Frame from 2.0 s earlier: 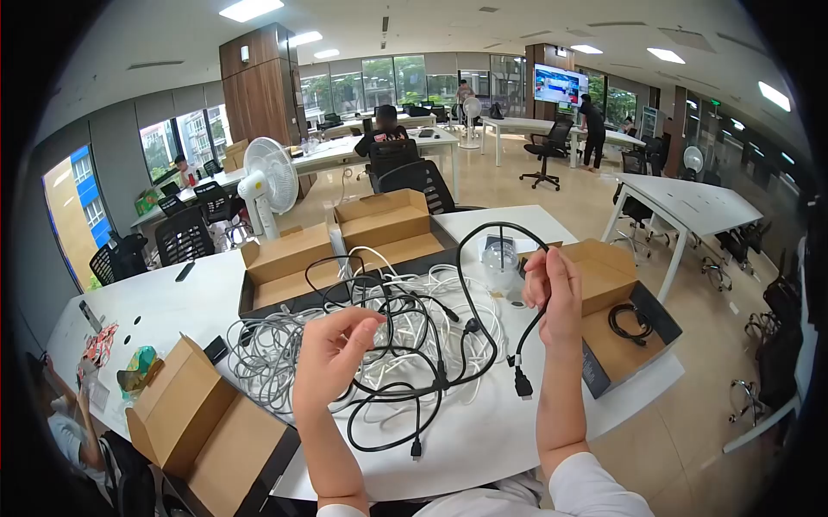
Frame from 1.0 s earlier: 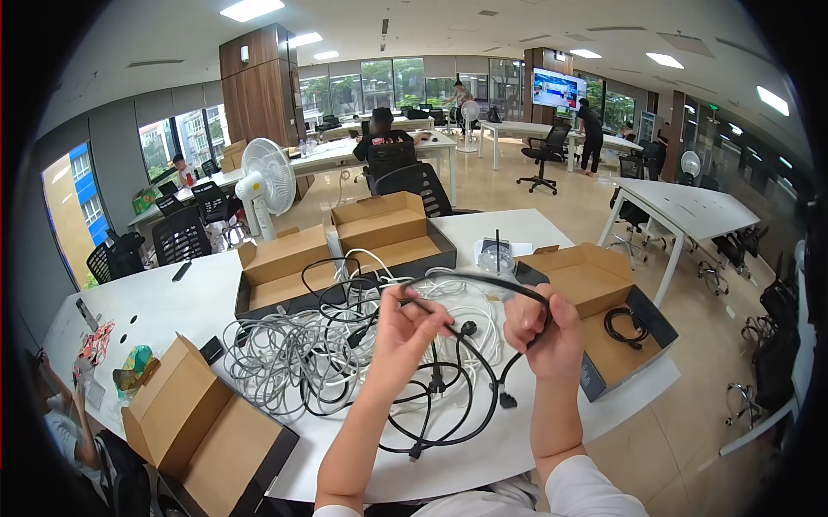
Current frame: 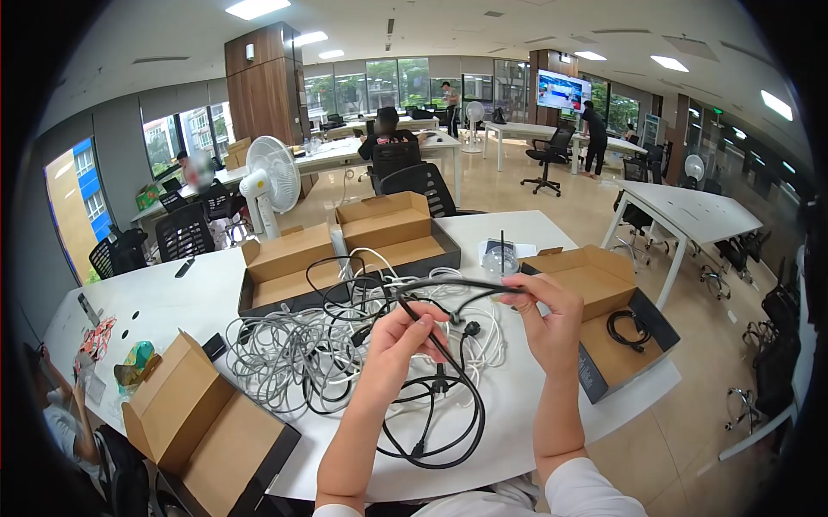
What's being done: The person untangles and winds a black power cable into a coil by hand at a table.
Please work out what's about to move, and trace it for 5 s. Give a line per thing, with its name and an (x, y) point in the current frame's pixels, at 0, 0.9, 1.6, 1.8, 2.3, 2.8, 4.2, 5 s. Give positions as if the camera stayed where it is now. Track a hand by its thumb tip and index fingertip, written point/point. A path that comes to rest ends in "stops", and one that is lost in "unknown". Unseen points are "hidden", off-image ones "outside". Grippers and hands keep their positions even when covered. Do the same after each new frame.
thick black cable: (446, 352) (371, 365) (398, 365) (396, 368) (393, 371) (421, 369) (430, 332) (402, 343)
left hand: (427, 316)/(443, 319) (353, 292)/(374, 297) (443, 342)/(439, 365) (444, 346)/(434, 369) (427, 347)/(430, 313) (431, 339)/(427, 284) (339, 319)/(305, 281) (369, 292)/(399, 278)
right hand: (509, 290)/(510, 282) (421, 402)/(402, 382) (455, 327)/(455, 291) (456, 338)/(454, 308) (472, 326)/(471, 318) (467, 311)/(467, 303) (501, 302)/(487, 283) (441, 326)/(423, 300)

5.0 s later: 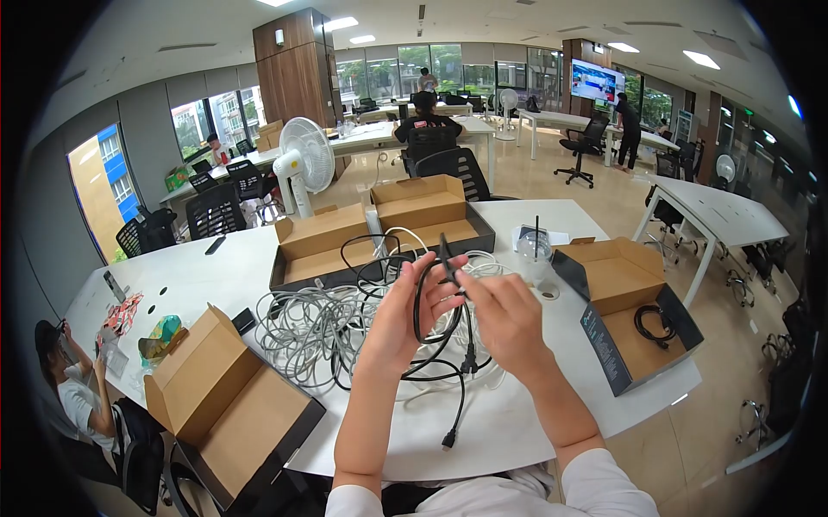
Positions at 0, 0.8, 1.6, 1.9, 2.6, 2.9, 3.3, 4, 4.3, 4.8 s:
thick black cable: (440, 317) (439, 312) (464, 335) (454, 335) (457, 344) (427, 329) (394, 336) (405, 337) (405, 327) (439, 311)
left hand: (410, 265)/(440, 253) (318, 258)/(341, 243) (394, 280)/(395, 255) (456, 331)/(479, 294) (496, 331)/(509, 308) (488, 316)/(497, 302) (372, 262)/(402, 260) (365, 271)/(369, 244) (299, 272)/(290, 250) (328, 282)/(342, 244)
right hand: (479, 302)/(464, 274) (537, 265)/(535, 255) (519, 285)/(517, 264) (540, 255)/(537, 256) (538, 269)/(528, 269) (527, 373)/(490, 278) (466, 335)/(465, 318) (430, 331)/(423, 345) (493, 261)/(485, 274) (539, 244)/(518, 242)

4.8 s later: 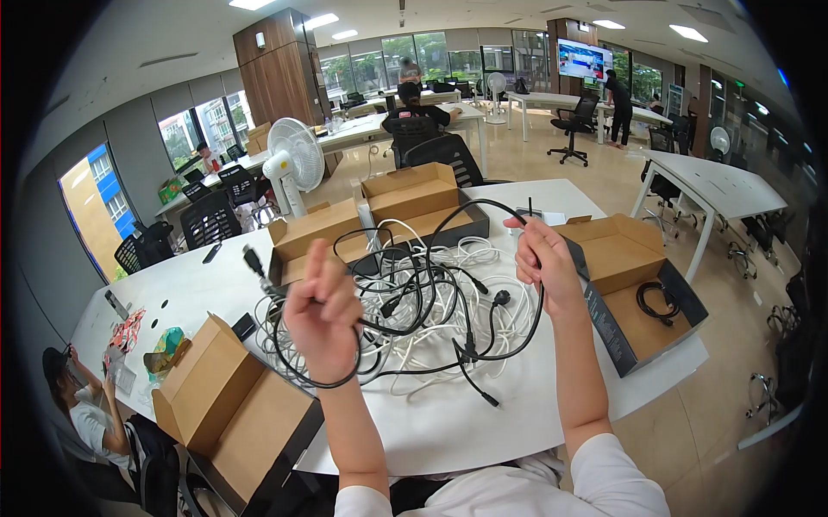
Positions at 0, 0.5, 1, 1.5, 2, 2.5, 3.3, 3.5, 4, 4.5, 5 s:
thick black cable: (427, 304) (432, 316) (443, 325) (476, 279) (460, 290) (454, 290) (446, 291) (443, 280) (486, 268) (548, 239) (503, 245)
left hand: (311, 282)/(322, 243) (425, 282)/(416, 242) (431, 268)/(432, 284) (425, 265)/(468, 256) (416, 274)/(432, 276) (419, 270)/(434, 273) (379, 259)/(410, 260) (378, 261)/(407, 259) (415, 256)/(455, 263) (462, 281)/(479, 328) (442, 278)/(463, 243)
right hand: (529, 226)/(507, 226) (505, 254)/(486, 267) (462, 294)/(455, 280) (518, 243)/(509, 225) (488, 268)/(483, 247) (485, 289)/(471, 266) (487, 290)/(479, 260) (486, 263)/(474, 248) (549, 235)/(525, 232) (613, 236)/(595, 219) (558, 242)/(540, 233)

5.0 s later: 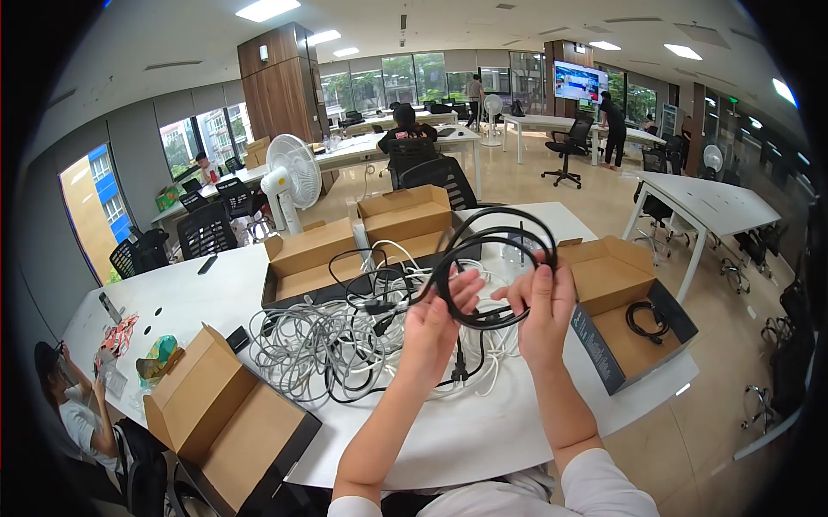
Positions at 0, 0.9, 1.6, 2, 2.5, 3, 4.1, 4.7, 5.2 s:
thick black cable: (492, 269) (495, 283) (504, 280) (483, 291) (471, 346) (465, 352) (446, 323) (461, 336) (468, 315)
left hand: (434, 298)/(454, 266) (424, 284)/(481, 284) (404, 296)/(422, 307) (435, 309)/(431, 263) (425, 339)/(436, 334) (469, 344)/(459, 348) (408, 293)/(412, 318) (427, 311)/(432, 334) (467, 329)/(462, 343)
right hand: (544, 266)/(527, 257) (545, 261)/(527, 254) (558, 256)/(538, 251) (526, 267)/(510, 260) (519, 275)/(502, 250) (479, 339)/(451, 300) (492, 316)/(474, 292) (503, 360)/(500, 341) (469, 300)/(476, 290)

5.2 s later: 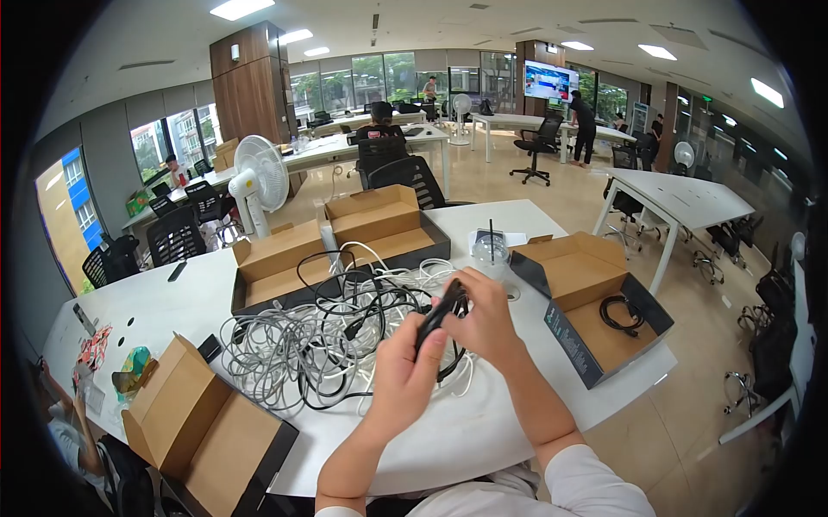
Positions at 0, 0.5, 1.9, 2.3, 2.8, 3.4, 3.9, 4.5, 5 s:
thick black cable: (440, 317) (424, 330) (459, 329) (473, 307) (463, 339) (474, 302) (477, 312) (463, 314) (463, 304)
left hand: (440, 331)/(435, 346) (395, 313)/(405, 323) (430, 376)/(426, 294) (441, 370)/(444, 324) (466, 401)/(459, 375) (452, 378)/(470, 326) (479, 391)/(494, 340) (464, 386)/(484, 369) (462, 378)/(474, 348)
right hand: (440, 302)/(447, 291) (439, 314)/(443, 302) (487, 305)/(470, 306) (504, 277)/(486, 281) (477, 306)/(457, 315) (511, 280)/(497, 279) (507, 286)/(490, 285) (496, 293)/(486, 294) (494, 284)/(485, 288)

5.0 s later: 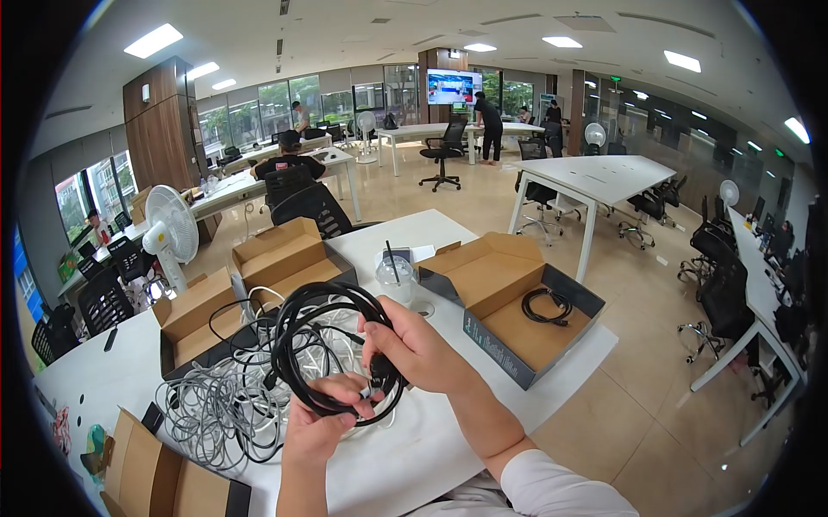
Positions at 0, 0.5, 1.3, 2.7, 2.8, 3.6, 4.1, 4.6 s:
thick black cable: (336, 352) (326, 356) (330, 355) (331, 344) (329, 342) (335, 326) (139, 335) (287, 415)
left hand: (352, 426)/(354, 397) (344, 426)/(356, 401) (355, 419)/(363, 400) (344, 397)/(323, 349) (342, 395)/(320, 346) (332, 379)/(312, 342) (147, 380)/(131, 349) (281, 452)/(259, 405)
right hand: (368, 324)/(362, 329) (358, 329)/(352, 333) (359, 328)/(353, 328) (364, 327)/(355, 324) (364, 325)/(355, 323) (372, 318)/(364, 306) (387, 311)/(373, 286) (326, 386)/(329, 325)

